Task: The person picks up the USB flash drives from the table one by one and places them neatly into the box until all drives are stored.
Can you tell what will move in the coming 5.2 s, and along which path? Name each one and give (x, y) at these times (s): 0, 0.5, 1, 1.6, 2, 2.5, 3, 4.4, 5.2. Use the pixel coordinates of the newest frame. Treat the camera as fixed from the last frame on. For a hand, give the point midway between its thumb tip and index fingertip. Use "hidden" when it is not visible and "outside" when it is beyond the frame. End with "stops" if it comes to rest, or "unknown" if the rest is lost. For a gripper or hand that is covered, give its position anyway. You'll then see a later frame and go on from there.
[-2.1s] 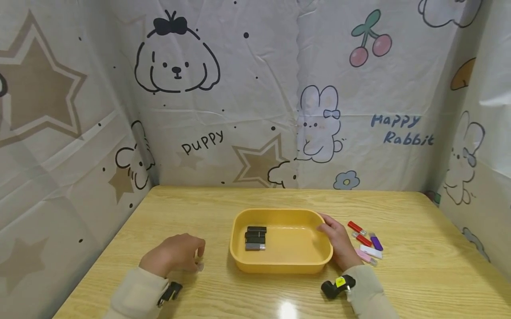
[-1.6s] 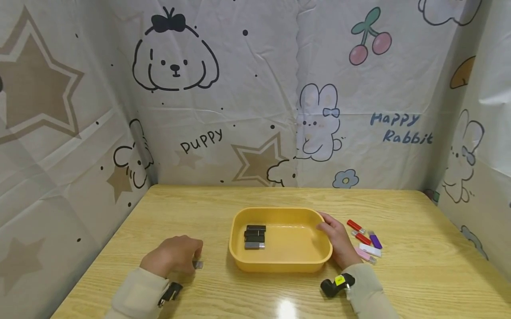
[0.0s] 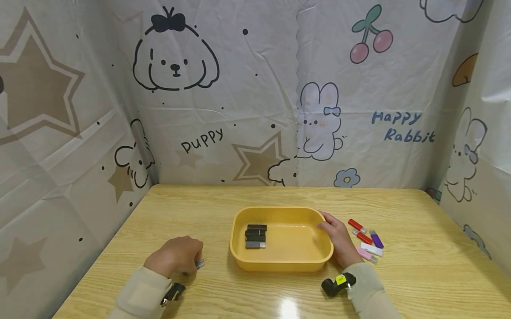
gray USB flash drive: (199, 264) (200, 263) (202, 252) (214, 235) (224, 228) (236, 227) (248, 230) (256, 243) (258, 250)
left hand: (191, 261) (193, 261) (198, 250) (209, 235) (220, 228) (233, 226) (244, 229) (254, 244) (254, 248)

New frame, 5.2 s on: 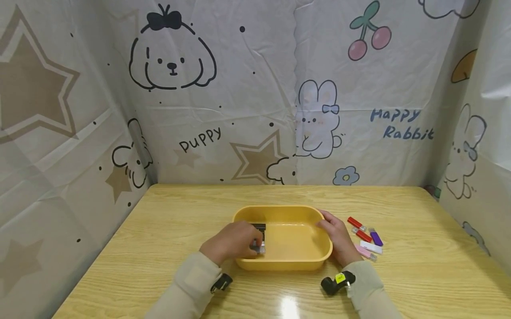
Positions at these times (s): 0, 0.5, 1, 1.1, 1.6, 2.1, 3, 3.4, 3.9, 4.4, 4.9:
left hand: (253, 248) (252, 249) (251, 251) (251, 251) (249, 249) (248, 246) (253, 242) (251, 220) (231, 195) (229, 201) (233, 206)

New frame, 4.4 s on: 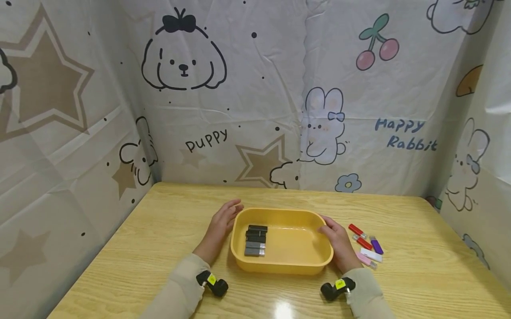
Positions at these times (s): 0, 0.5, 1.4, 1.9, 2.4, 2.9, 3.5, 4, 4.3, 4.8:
left hand: (234, 202) (237, 207) (239, 215) stops
right hand: (309, 219) (309, 219) (309, 218) (309, 218) (310, 214) (326, 211) (344, 226) (353, 238) (352, 239) (349, 240)

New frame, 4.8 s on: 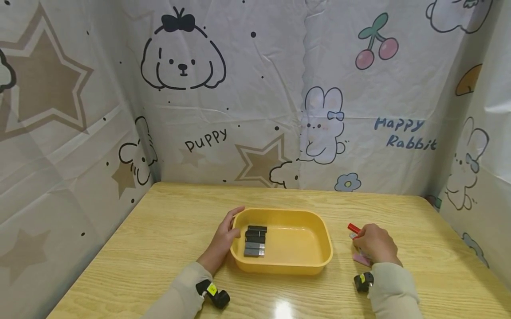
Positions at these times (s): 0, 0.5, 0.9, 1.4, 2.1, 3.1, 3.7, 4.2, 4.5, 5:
red USB flash drive: (356, 237) (356, 236) (353, 231) (345, 223) (328, 213) (307, 226) (302, 230) stops
right hand: (349, 240) (347, 240) (345, 234) (334, 224) (317, 215) (297, 227) (293, 229) stops

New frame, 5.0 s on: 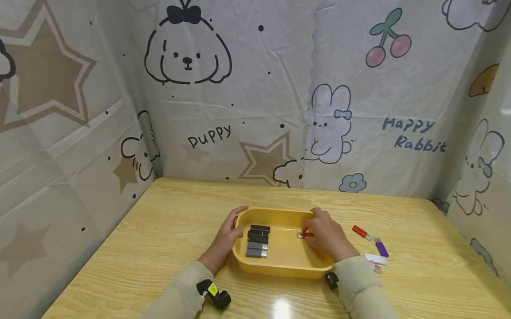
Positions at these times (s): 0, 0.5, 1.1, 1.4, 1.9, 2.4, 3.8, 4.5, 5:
right hand: (296, 234) (296, 234) (294, 232) (294, 228) (312, 212) (334, 212) (349, 234) stops

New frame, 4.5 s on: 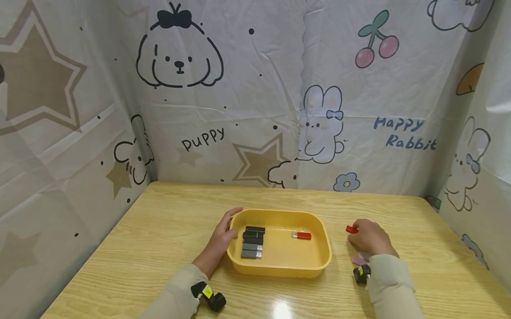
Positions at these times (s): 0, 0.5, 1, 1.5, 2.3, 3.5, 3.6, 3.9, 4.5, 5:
red USB flash drive: (352, 229) (352, 231) (351, 234) (350, 234) (348, 232) (340, 219) (338, 218) (331, 216) (315, 217) (304, 224)
right hand: (344, 232) (346, 232) (346, 234) (345, 235) (342, 235) (332, 222) (331, 221) (324, 218) (308, 218) (299, 226)

